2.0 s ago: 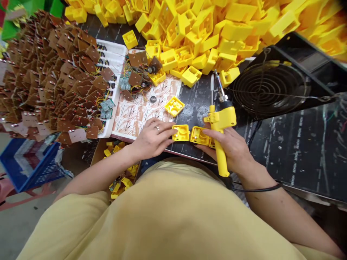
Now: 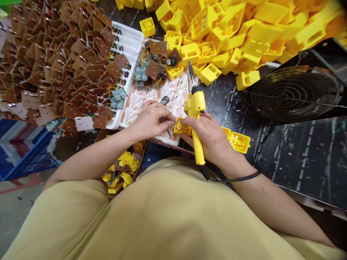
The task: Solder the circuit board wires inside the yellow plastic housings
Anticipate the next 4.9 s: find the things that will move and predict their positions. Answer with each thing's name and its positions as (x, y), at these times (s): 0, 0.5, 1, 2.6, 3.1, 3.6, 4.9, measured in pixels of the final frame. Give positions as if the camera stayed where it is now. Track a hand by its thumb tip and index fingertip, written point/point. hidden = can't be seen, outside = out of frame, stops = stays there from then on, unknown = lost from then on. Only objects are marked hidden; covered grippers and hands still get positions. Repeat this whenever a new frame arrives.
yellow soldering gun: (196, 110) (213, 128) (232, 148) hidden hidden (231, 115) (241, 146)
left hand: (172, 122)/(173, 124) (178, 122)/(175, 124) (178, 121)/(175, 123) (178, 121)/(176, 124) (175, 122)/(174, 124) (177, 118)/(177, 117) (176, 121)/(177, 124)

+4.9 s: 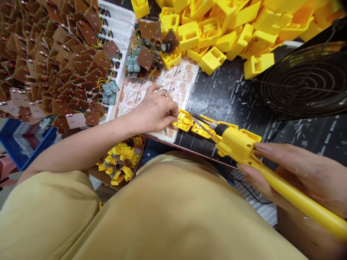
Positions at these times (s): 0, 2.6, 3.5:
yellow soldering gun: (240, 147) (258, 107) (244, 102)
yellow plastic housing: (227, 127) (225, 132) (220, 129)
wired circuit board assembly: hidden (162, 72) (153, 104)
left hand: (172, 117)/(173, 120) (164, 59)/(162, 61) (146, 98)/(157, 79)
right hand: (238, 164)/(252, 145) (217, 137)/(225, 124) (205, 132)/(215, 115)

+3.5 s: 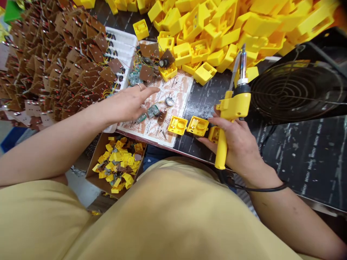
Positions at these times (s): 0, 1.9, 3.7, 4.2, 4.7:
yellow soldering gun: (233, 110) hidden hidden hidden (238, 158)
yellow plastic housing: (215, 134) (222, 136) stops
left hand: (147, 108)/(157, 90) (182, 122)/(182, 122) (180, 120)/(180, 122) (188, 118)/(189, 119) (185, 127)/(180, 130)

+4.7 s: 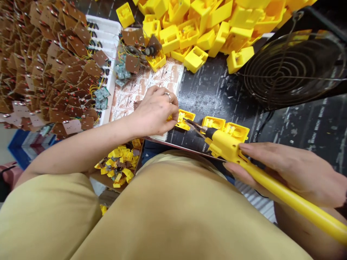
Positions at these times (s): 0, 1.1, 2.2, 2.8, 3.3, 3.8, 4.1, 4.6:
yellow soldering gun: (228, 147) (236, 148) (258, 137) (232, 145) (214, 151) (216, 150) (217, 149) (236, 147)
left hand: (175, 119)/(172, 123) (173, 117)/(171, 120) (177, 111)/(178, 112) (174, 117)/(172, 119) (175, 116)/(171, 119) stops
right hand: (221, 161)/(224, 146) (232, 165)/(239, 166) (257, 146)/(293, 138) unknown

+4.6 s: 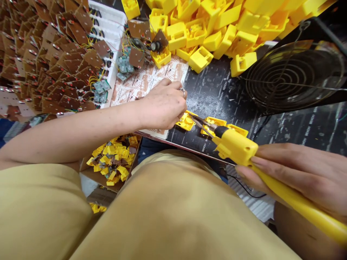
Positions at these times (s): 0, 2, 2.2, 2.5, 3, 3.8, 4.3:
yellow soldering gun: (239, 148) hidden (250, 152) (219, 150) (226, 148) (238, 144) (246, 147)
left hand: (179, 115)/(171, 117) (178, 118)/(177, 114) (176, 117)/(173, 117) (177, 116)/(173, 117) (178, 117)/(178, 118) (177, 118)/(176, 118) (182, 113)/(181, 118)

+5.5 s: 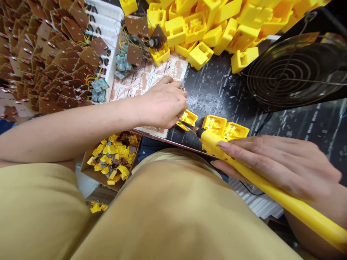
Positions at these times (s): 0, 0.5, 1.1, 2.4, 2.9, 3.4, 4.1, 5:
yellow soldering gun: hidden (221, 147) (229, 147) (309, 157) outside outside outside outside
yellow plastic housing: hidden hidden hidden (171, 117) (157, 108) hidden hidden hidden
yellow plastic housing: (188, 120) (188, 120) (188, 120) (188, 120) (178, 109) hidden hidden hidden
left hand: (178, 114)/(174, 117) (178, 113)/(173, 118) (177, 113)/(173, 117) (176, 130)/(187, 103) (167, 112)/(166, 91) unknown

